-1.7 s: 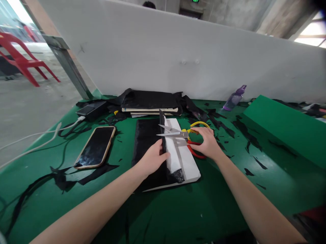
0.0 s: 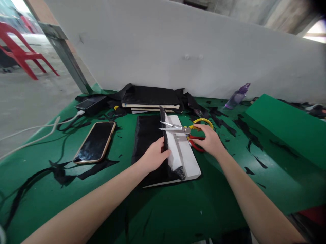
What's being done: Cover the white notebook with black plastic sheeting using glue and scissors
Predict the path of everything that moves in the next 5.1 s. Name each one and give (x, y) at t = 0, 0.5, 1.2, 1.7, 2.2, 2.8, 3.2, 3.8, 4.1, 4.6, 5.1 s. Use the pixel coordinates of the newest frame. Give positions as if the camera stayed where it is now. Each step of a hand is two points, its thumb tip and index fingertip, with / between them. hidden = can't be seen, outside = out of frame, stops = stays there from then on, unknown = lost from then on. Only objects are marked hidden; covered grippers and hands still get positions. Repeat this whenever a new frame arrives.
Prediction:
scissors with red and yellow handles: (187, 131) (188, 131) (188, 131) (188, 131) (189, 131) (189, 132) (189, 132) (189, 132) (189, 132) (196, 125) (204, 127)
right hand: (193, 138)/(194, 126) (194, 139)/(193, 126) (194, 138)/(193, 127) (194, 138)/(194, 127) (195, 139)/(194, 128) (195, 139)/(194, 127) (195, 138)/(194, 128) (196, 138)/(194, 128) (196, 138)/(195, 128) (198, 133)/(202, 124) (204, 133)/(211, 127)

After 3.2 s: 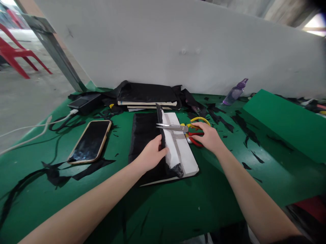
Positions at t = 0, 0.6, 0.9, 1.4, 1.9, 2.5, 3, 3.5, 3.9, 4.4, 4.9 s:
scissors with red and yellow handles: (186, 129) (186, 129) (186, 129) (194, 122) (201, 124) (204, 127) (204, 129) (207, 130) stops
left hand: (170, 149)/(171, 138) (170, 148)/(171, 139) (170, 149)/(171, 138) (170, 148)/(170, 137) (170, 149)/(170, 138) (170, 149)/(171, 137) (170, 149)/(171, 138) (172, 148)/(171, 137) (169, 140)/(173, 142) (172, 145)/(168, 159) (173, 147)/(167, 160)
right hand: (192, 135)/(191, 125) (193, 135)/(192, 125) (194, 135)/(192, 125) (196, 130)/(199, 120) (202, 130)/(208, 124) (205, 132)/(211, 127) (204, 130)/(211, 126) (178, 151)/(172, 148) (178, 152)/(173, 147) (179, 150)/(172, 145) (182, 148)/(172, 146)

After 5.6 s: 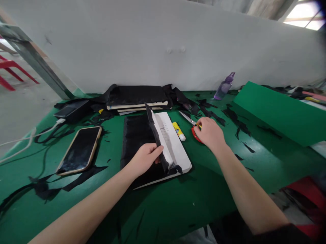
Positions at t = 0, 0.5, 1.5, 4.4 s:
scissors with red and yellow handles: (195, 125) (195, 124) (191, 154) (177, 150)
left hand: (164, 147)/(159, 159) (165, 147)/(160, 158) (165, 148)/(161, 158) (159, 141)/(160, 148)
right hand: (197, 127)/(198, 126) (198, 129)/(203, 125) (189, 162)/(191, 153) (174, 158)/(171, 150)

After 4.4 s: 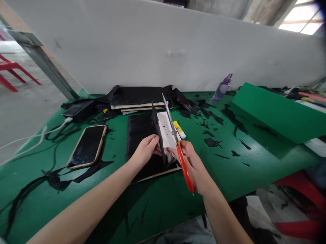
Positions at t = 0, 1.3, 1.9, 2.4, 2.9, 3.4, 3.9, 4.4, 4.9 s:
scissors with red and yellow handles: (178, 142) (179, 145) (177, 161) (177, 161) (179, 163) (179, 164) (179, 164) (178, 162) (178, 161)
right hand: (175, 151)/(173, 145) (179, 154)/(179, 144) (177, 173)/(182, 166) (177, 174)/(182, 168) (180, 175)/(184, 171) (181, 177)/(184, 172) (181, 177)/(184, 173) (179, 174)/(184, 171) (180, 175)/(184, 172)

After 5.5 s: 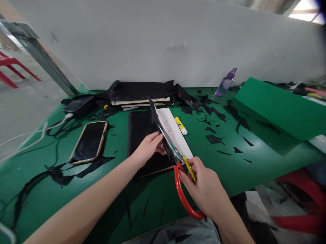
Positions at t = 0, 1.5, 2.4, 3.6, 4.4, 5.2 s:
scissors with red and yellow handles: (180, 158) (182, 156) (173, 142) (183, 142) (194, 150) (180, 159)
left hand: (166, 134)/(169, 139) (165, 136)/(166, 141) (160, 132)/(161, 137) (163, 134)/(163, 139) stops
right hand: (182, 171)/(187, 171) (183, 168)/(187, 165) (175, 155)/(174, 145) (183, 157)/(186, 143) (185, 172)/(196, 154) (182, 173)/(189, 168)

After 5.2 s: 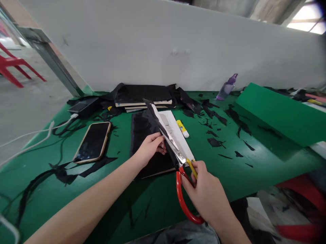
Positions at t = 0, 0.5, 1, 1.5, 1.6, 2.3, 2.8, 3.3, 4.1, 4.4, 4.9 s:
scissors with red and yellow handles: (182, 161) (181, 160) (182, 160) (182, 161) (182, 161) (182, 160) (183, 160) (183, 160) (208, 126) (200, 114) (202, 115)
right hand: (184, 175)/(191, 170) (183, 174)/(188, 169) (184, 173)/(189, 171) (184, 173)/(189, 171) (184, 173)/(189, 171) (184, 173)/(188, 172) (185, 173)/(190, 172) (185, 172)/(190, 173) (205, 139)/(217, 136) (199, 123)/(210, 122) (200, 124)/(208, 117)

